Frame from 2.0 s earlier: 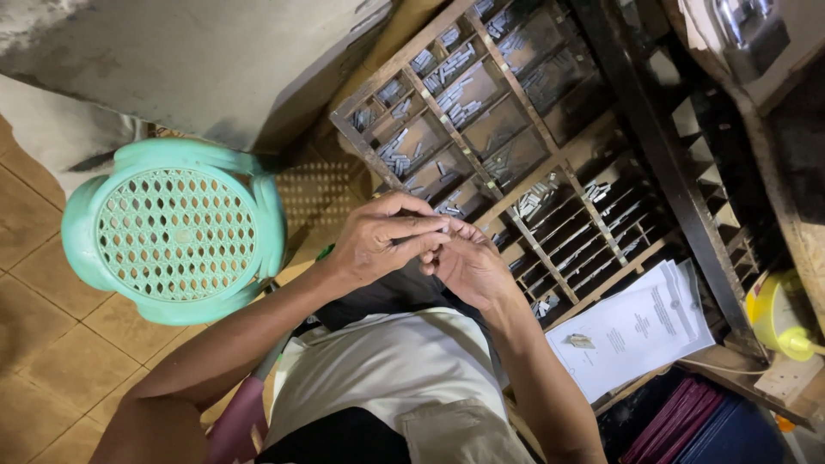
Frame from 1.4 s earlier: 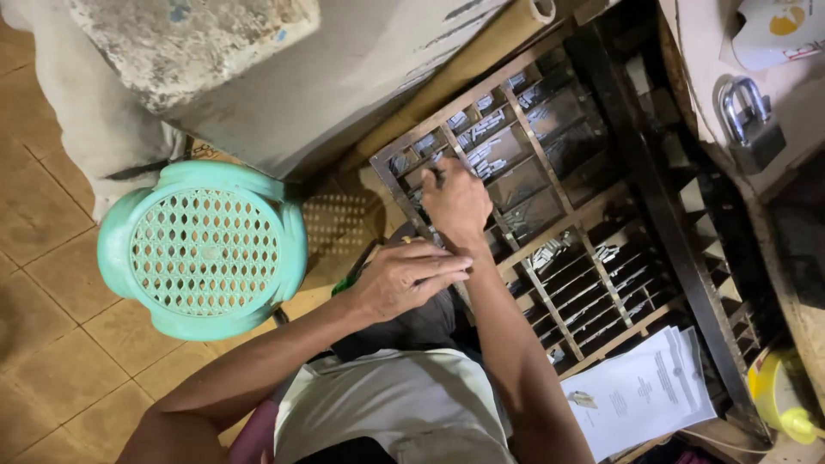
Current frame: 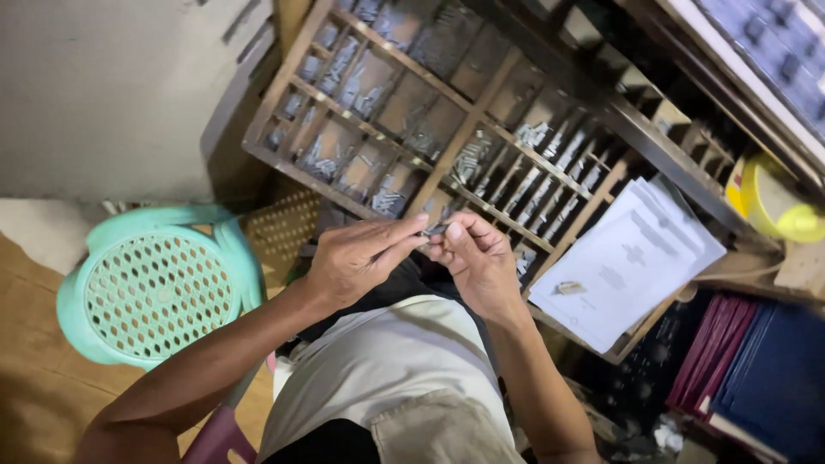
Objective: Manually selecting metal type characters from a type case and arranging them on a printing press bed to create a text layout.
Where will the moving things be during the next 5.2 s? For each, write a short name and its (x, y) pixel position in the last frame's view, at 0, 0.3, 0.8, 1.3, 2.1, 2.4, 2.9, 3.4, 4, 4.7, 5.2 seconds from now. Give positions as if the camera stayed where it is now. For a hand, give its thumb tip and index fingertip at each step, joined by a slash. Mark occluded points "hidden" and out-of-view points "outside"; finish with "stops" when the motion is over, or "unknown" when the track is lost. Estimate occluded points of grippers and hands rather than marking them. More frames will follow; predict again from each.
small bunch of metal type: (425, 233) (448, 261) (435, 273) (381, 231) (378, 135) (395, 145) (404, 178) (353, 150) (356, 177) stops
left hand: (417, 238)/(427, 215) (442, 266)/(458, 246) (422, 275)/(443, 276) (375, 243)/(387, 221) (377, 137)/(382, 114) (391, 144)/(395, 116) (393, 185)/(401, 157) (343, 155)/(357, 148) (357, 179)/(363, 167) (354, 178)/(353, 147) (351, 176)/(357, 159)
right hand: (451, 231)/(443, 225) (454, 255)/(443, 248) (456, 205)/(454, 197) (391, 38)/(386, 39) (414, 129)/(419, 104) (410, 154)/(421, 123) (405, 181)/(409, 154) (402, 34)/(405, 23) (400, 136)/(400, 131) (386, 122)/(392, 121) (410, 132)/(408, 125)

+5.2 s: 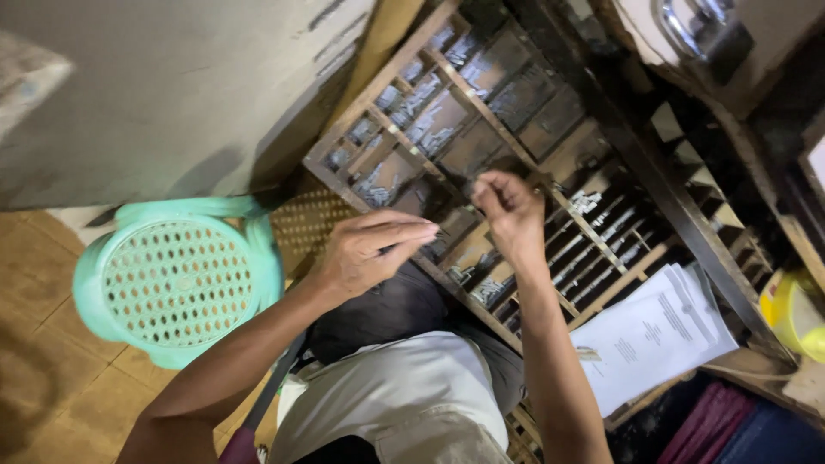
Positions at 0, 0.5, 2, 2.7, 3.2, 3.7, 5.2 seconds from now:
small bunch of metal type: (432, 233) (464, 240) (446, 229) (584, 352) (588, 382) (580, 384) (573, 376)
left hand: (427, 235)/(441, 224) (459, 244)/(474, 224) (455, 228)/(453, 224) (581, 355)/(598, 353) (591, 386)/(619, 389) (580, 386)/(609, 388) (557, 373)/(587, 372)
right hand: (478, 187)/(477, 178) (488, 245)/(498, 217) (479, 217)/(474, 209) (585, 373)/(586, 367) (595, 393)/(597, 386) (588, 386)/(578, 381) (564, 380)/(563, 377)

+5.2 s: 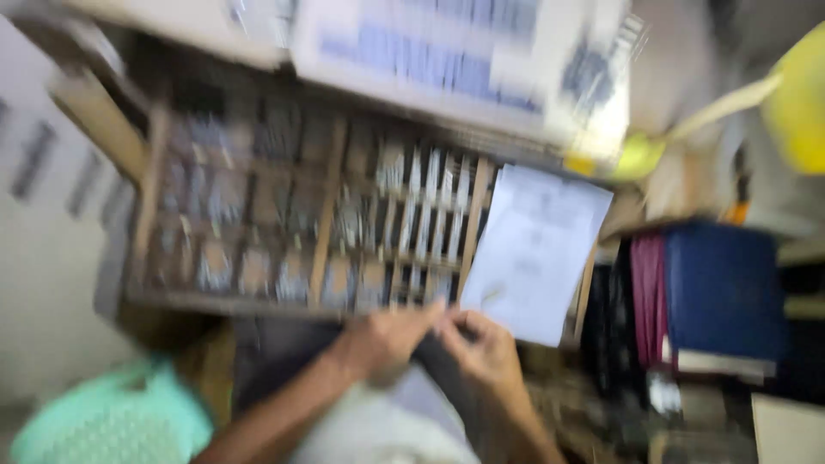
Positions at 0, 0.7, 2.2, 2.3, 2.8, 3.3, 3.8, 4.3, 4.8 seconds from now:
small bunch of metal type: (443, 317) outside outside outside outside outside outside hidden hidden
flat gray metal spacer: hidden hidden (600, 57) (596, 59) outside outside hidden hidden hidden
left hand: (423, 323)/(443, 306) (310, 283)/(301, 247) (305, 284)/(302, 253) (304, 283)/(302, 254) (307, 285)/(304, 254) (304, 285)/(301, 256) (297, 281)/(299, 257) stops
right hand: (436, 326)/(435, 324) outside (615, 46)/(601, 40) (598, 51)/(590, 51) outside outside outside (436, 262)/(438, 263) (397, 291)/(400, 287)

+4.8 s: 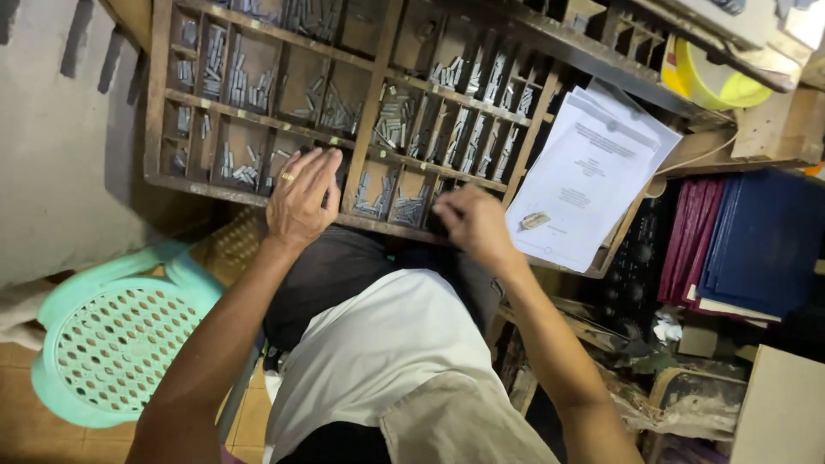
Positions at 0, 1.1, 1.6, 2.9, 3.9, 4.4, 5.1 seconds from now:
small bunch of metal type: hidden (485, 210) (449, 219) (462, 216) (245, 126) (209, 130) (205, 124)
left hand: (332, 175)/(342, 152) (438, 217)/(447, 199) (430, 235)/(446, 222) (436, 235)/(452, 222) (232, 143)/(234, 123) (200, 137)/(157, 98) (193, 136)/(176, 113)
right hand: (435, 205)/(438, 200) (491, 220)/(489, 209) (454, 215)/(452, 210) (480, 214)/(475, 211) outside outside outside

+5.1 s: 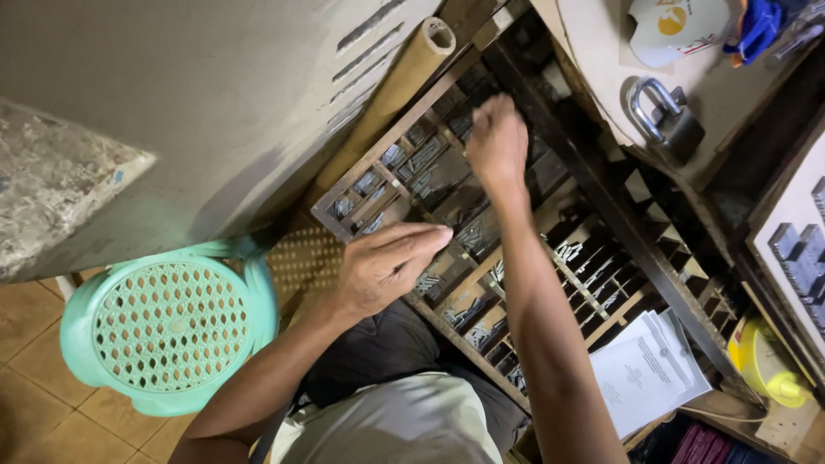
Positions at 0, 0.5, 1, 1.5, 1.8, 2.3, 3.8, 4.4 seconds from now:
small bunch of metal type: (447, 232) (499, 284) (552, 377) (549, 387) (542, 378) (683, 374) outside outside
left hand: (442, 240)/(454, 228) (495, 290)/(513, 287) (555, 388)/(582, 382) (554, 392)/(583, 381) (530, 382)/(564, 380) (509, 345)/(540, 306) (443, 270)/(462, 253) (443, 272)/(464, 259)
right hand: (478, 119)/(484, 121) (531, 298)/(535, 285) (555, 375)/(558, 364) (548, 385)/(550, 367) (542, 382)/(538, 379) (683, 393)/(689, 385) outside outside

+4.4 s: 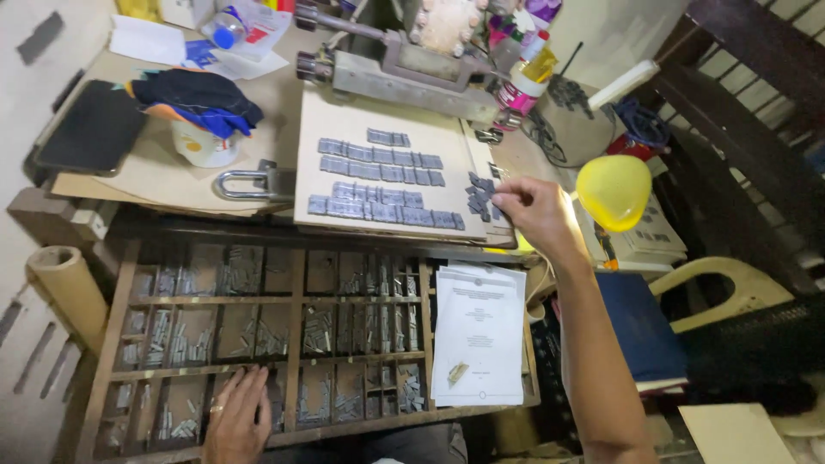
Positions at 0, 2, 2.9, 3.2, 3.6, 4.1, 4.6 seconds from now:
left hand: (263, 395)/(265, 370) (268, 385)/(269, 367) outside/(288, 438) outside outside outside outside

